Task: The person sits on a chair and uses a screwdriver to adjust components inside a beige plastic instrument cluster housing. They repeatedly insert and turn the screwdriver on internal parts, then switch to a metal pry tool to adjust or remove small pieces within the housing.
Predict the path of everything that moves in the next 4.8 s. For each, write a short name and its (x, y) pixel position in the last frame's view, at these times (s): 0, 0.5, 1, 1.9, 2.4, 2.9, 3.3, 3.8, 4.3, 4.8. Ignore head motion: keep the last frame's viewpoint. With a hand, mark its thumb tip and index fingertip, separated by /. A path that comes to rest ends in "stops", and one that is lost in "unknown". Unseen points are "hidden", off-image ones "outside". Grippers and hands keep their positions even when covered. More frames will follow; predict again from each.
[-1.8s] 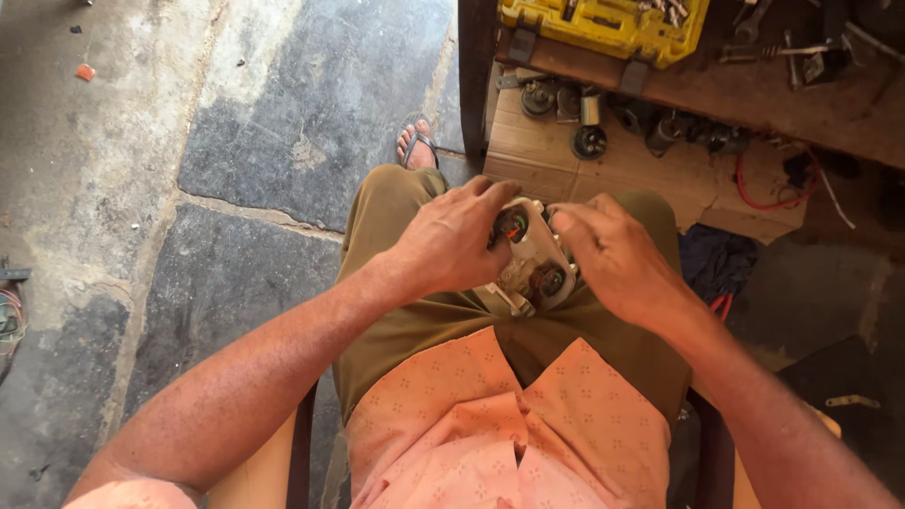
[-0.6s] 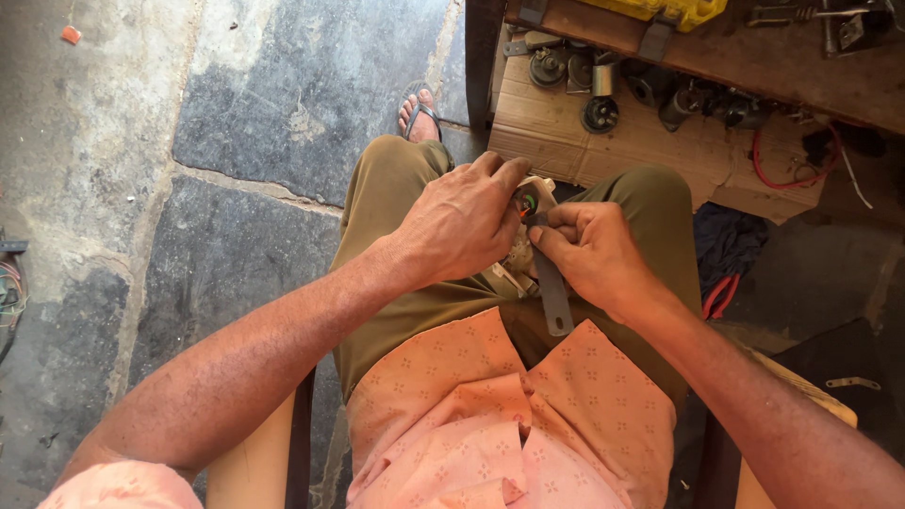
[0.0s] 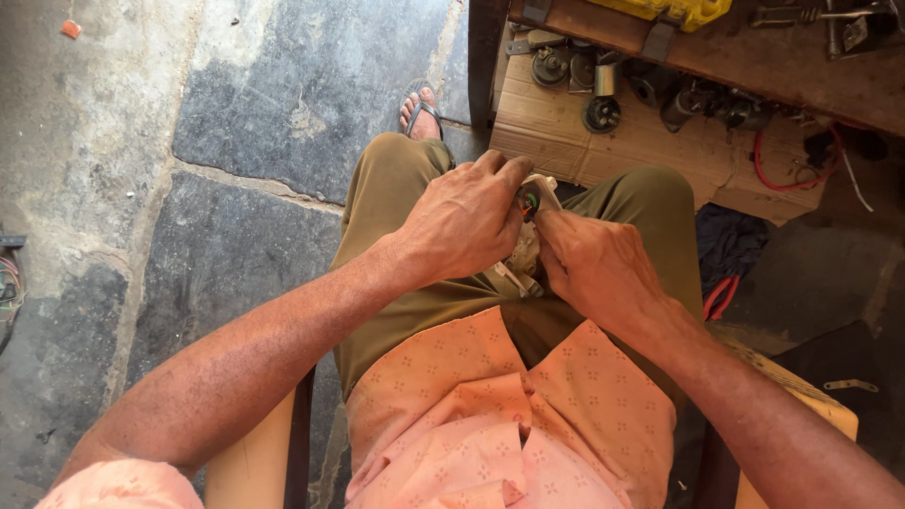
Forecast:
flat dark metal pry tool: (544, 243) (548, 234) (551, 226) (553, 276) (547, 246) (551, 234) (555, 224) (539, 225) (540, 222) (539, 216)
right hand: (545, 242)/(549, 235) (568, 245)/(554, 214) (557, 240)/(558, 221) (539, 230)/(537, 234) (539, 238)/(549, 235) (558, 223)/(558, 197) (543, 228)/(542, 207) (528, 234)/(539, 210) (531, 226)/(539, 199) (529, 226)/(540, 199)

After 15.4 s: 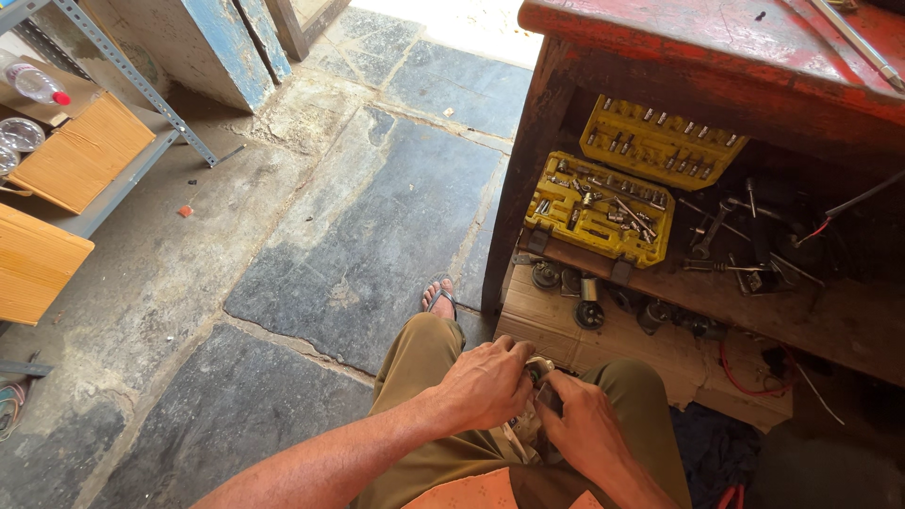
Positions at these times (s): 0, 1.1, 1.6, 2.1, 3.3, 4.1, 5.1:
beige plastic instrument cluster housing: (526, 417) (526, 417) (526, 417) (540, 411) (525, 417) (524, 417) (561, 403)
flat dark metal pry tool: (550, 397) (551, 398) (547, 398) (587, 383) (562, 401) (563, 404) (595, 379)
small gauge dial with green marking: hidden hidden hidden (532, 377) (532, 380) (530, 379) (547, 364)
left hand: (529, 375)/(523, 356) (528, 377)/(522, 358) (528, 376)/(524, 353) (521, 375)/(525, 347) (525, 376)/(527, 352) (526, 371)/(529, 351) (536, 351)/(541, 334)
right hand: (539, 402)/(545, 388) (539, 400)/(545, 383) (539, 405)/(546, 389) (562, 378)/(569, 364) (533, 396)/(550, 383) (531, 398)/(546, 389) (561, 371)/(575, 350)

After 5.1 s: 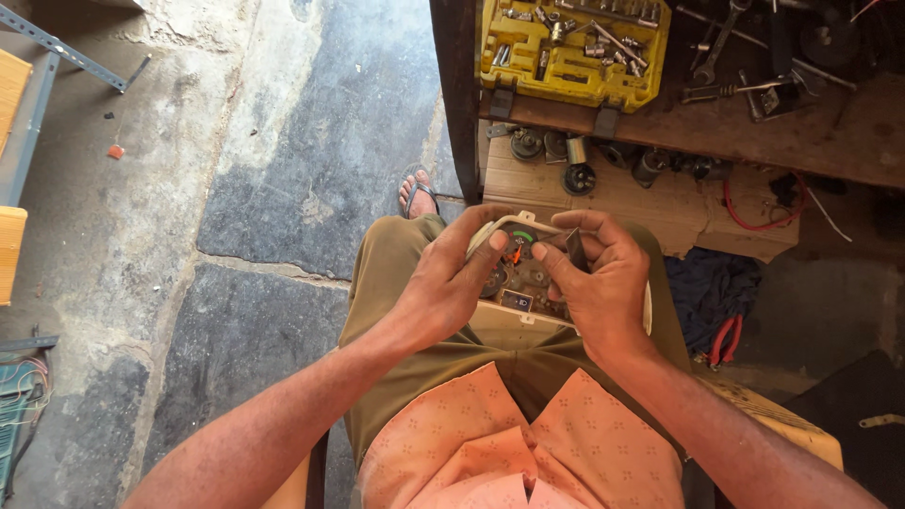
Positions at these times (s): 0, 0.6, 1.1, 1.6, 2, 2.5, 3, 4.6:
beige plastic instrument cluster housing: (540, 283) (536, 278) (536, 280) (540, 279) (547, 269) (559, 271) (562, 279) (576, 210)
flat dark metal pry tool: (575, 250) (563, 247) (567, 249) (586, 250) (617, 238) hidden hidden hidden
small gauge dial with green marking: (520, 245) (515, 245) (519, 248) (534, 250) (563, 229) hidden hidden hidden
left hand: (503, 234)/(509, 213) (510, 253)/(496, 218) (511, 258)/(506, 215) (511, 259)/(505, 215) (506, 250)/(501, 209) (515, 250)/(507, 202) (521, 263)/(518, 209) (516, 228)/(491, 167)
right hand: (538, 248)/(552, 222) (535, 251)/(547, 227) (534, 252)/(552, 225) (551, 255)/(575, 219) (593, 225)/(603, 205) unknown

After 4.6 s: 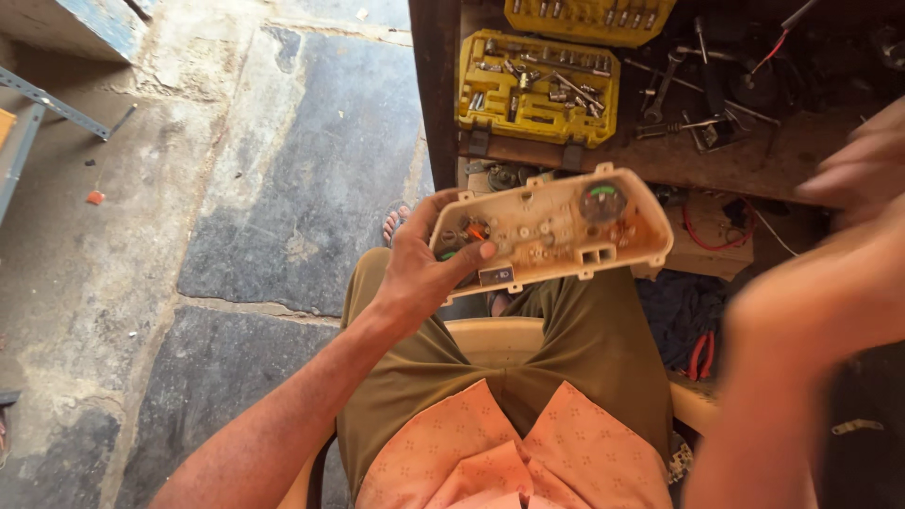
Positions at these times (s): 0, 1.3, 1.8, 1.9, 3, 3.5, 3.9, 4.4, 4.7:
beige plastic instrument cluster housing: (549, 233) (545, 213) (552, 243) (517, 233) (508, 319) (504, 318) (505, 313) (509, 319) (509, 319)
flat dark metal pry tool: hidden hidden hidden hidden hidden hidden hidden (652, 225) (563, 291)
left hand: (495, 251)/(469, 198) (486, 263)/(468, 208) (515, 290)/(527, 248) (493, 266)/(493, 209) (484, 304)/(475, 257) (486, 238)/(480, 247) (470, 223)/(476, 243) (468, 224)/(482, 239) (468, 229)/(480, 236)

